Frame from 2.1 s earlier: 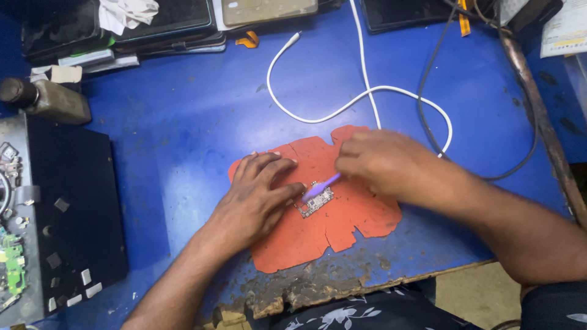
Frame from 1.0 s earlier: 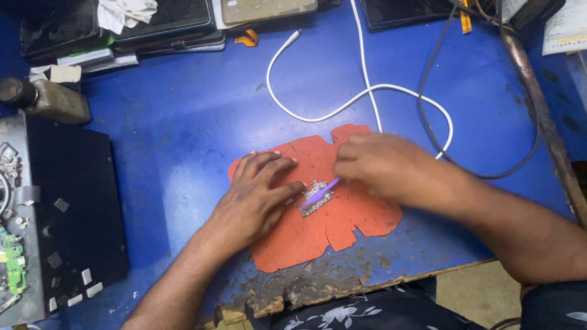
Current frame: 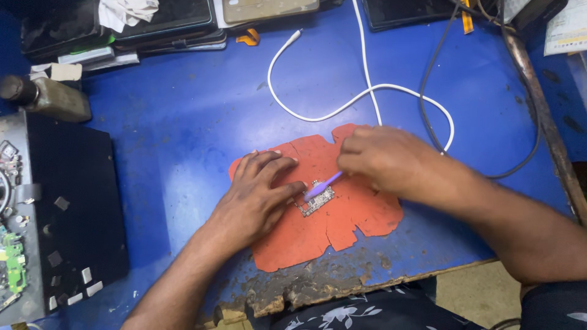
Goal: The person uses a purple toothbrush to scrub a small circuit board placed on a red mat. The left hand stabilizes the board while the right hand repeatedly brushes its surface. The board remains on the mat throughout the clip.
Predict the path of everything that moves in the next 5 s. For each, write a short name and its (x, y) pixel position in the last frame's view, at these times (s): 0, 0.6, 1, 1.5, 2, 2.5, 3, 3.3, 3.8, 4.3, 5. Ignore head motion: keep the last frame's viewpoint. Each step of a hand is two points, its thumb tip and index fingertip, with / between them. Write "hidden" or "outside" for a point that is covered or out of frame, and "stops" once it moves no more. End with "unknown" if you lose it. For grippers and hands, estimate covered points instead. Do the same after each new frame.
purple toothbrush: (327, 182) (319, 194) (323, 190) (331, 176) (327, 191) (323, 184) (333, 179) (331, 185) (324, 186) (329, 186) (332, 174)
right hand: (364, 172)/(354, 167) (350, 179)/(342, 174) (365, 181)/(352, 175) (369, 188)/(356, 169) (362, 184)/(350, 178) (364, 180)/(351, 172) (368, 188)/(353, 174) (369, 187)/(356, 175) (362, 182)/(348, 174) (369, 184)/(347, 174) (365, 180)/(352, 169)

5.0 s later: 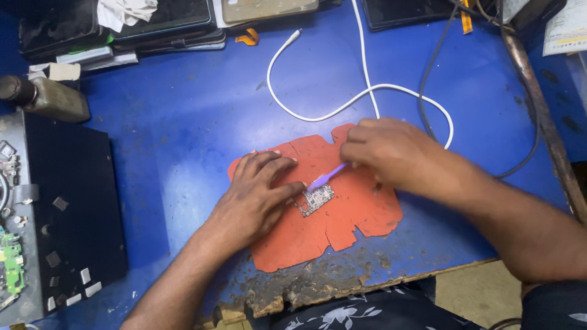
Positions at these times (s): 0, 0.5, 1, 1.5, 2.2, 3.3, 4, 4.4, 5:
purple toothbrush: (331, 174) (317, 194) (334, 177) (318, 193) (321, 193) (333, 182) (333, 178) (335, 175) (333, 183)
right hand: (364, 180)/(351, 168) (351, 180)/(342, 174) (369, 176)/(356, 168) (354, 179)/(344, 173) (355, 177)/(348, 171) (367, 187)/(350, 172) (368, 184)/(357, 173) (367, 181)/(357, 169) (361, 174)/(353, 170)

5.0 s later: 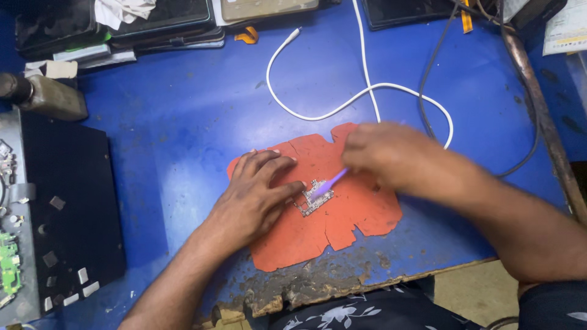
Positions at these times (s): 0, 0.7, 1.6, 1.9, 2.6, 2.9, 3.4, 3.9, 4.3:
purple toothbrush: (333, 182) (335, 175) (333, 184) (327, 191) (332, 182) (325, 190) (322, 189) (329, 181) (332, 175)
right hand: (361, 173)/(353, 168) (363, 172)/(355, 167) (362, 185)/(354, 176) (361, 183)/(349, 178) (367, 186)/(353, 172) (363, 184)/(347, 177) (363, 182)/(346, 176) (367, 186)/(351, 173) (368, 174)/(356, 166)

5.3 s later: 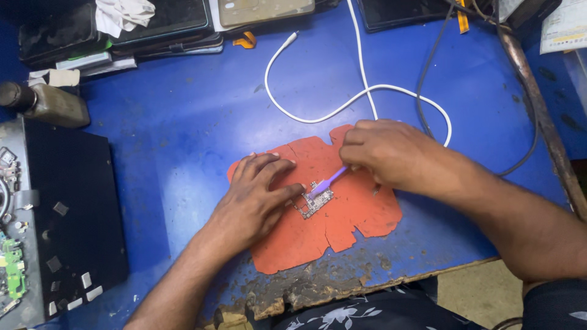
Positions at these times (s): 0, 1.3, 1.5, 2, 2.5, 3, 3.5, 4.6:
purple toothbrush: (332, 179) (330, 180) (318, 192) (335, 179) (320, 194) (336, 174) (320, 194) (333, 176)

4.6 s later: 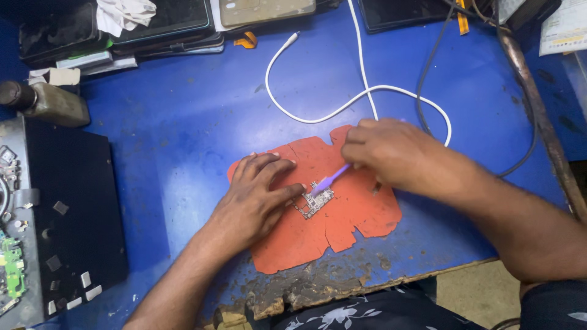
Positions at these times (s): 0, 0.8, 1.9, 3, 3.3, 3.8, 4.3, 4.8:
purple toothbrush: (334, 177) (325, 187) (323, 191) (335, 175) (333, 180) (319, 192) (331, 182) (320, 193)
right hand: (366, 175)/(358, 166) (361, 178)/(351, 173) (364, 179)/(350, 173) (364, 174)/(357, 168) (367, 191)/(350, 173) (355, 180)/(346, 174) (365, 189)/(347, 174) (355, 178)/(350, 174)

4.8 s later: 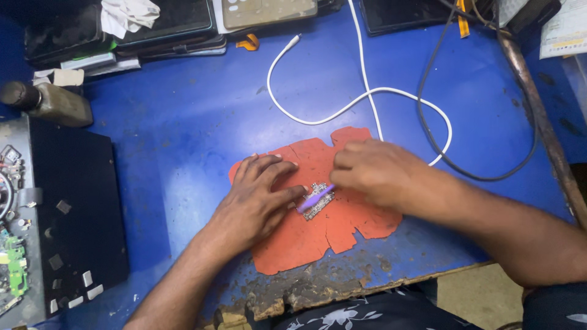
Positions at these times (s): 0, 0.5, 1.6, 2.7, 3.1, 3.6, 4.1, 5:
purple toothbrush: (321, 194) (337, 178) (329, 181) (319, 196) (331, 183) (324, 186) (334, 179) (323, 188)
right hand: (356, 179)/(351, 175) (368, 175)/(357, 170) (371, 189)/(353, 172) (350, 180)/(342, 176) (373, 189)/(357, 174) (366, 180)/(350, 171) (369, 181)/(355, 171) (360, 176)/(356, 170)

